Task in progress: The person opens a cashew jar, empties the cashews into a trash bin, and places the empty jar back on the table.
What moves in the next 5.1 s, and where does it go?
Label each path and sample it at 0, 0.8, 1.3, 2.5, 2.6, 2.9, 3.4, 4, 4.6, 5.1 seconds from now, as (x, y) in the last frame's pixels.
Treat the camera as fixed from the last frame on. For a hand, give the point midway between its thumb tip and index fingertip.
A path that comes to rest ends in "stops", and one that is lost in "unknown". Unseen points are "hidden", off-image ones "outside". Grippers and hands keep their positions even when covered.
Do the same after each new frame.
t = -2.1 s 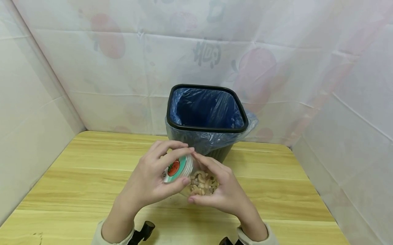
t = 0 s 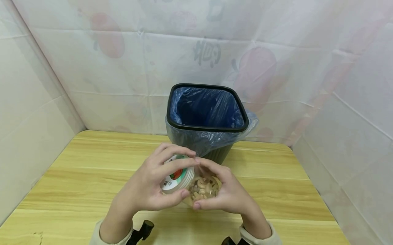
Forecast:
clear plastic cashew jar: (200, 184) (199, 181) (198, 180) (199, 177) (199, 177) (199, 177) (196, 175) stops
round jar lid with printed label: (177, 174) (176, 170) (174, 168) (175, 167) (174, 166) (171, 165) (161, 158) (156, 151) (153, 147) (151, 147)
left hand: (200, 177) (198, 168) (197, 166) (196, 165) (196, 165) (194, 163) (181, 155) (174, 146) (171, 143) (168, 143)
right hand: (198, 182) (196, 180) (195, 179) (198, 177) (199, 177) (199, 177) (202, 176) stops

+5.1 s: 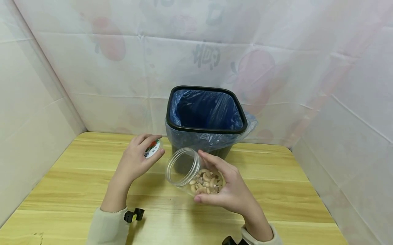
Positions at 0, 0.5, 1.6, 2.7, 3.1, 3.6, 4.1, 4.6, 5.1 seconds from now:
clear plastic cashew jar: (196, 175) (194, 175) hidden hidden (195, 175) (194, 174) (195, 175) (198, 175) (214, 163)
round jar lid with printed label: (150, 148) (148, 150) (143, 155) (142, 160) (141, 163) (140, 165) (140, 167) hidden hidden
left hand: (168, 144) (164, 146) (157, 151) (155, 159) (154, 165) (154, 166) (161, 144) (187, 130) (193, 131)

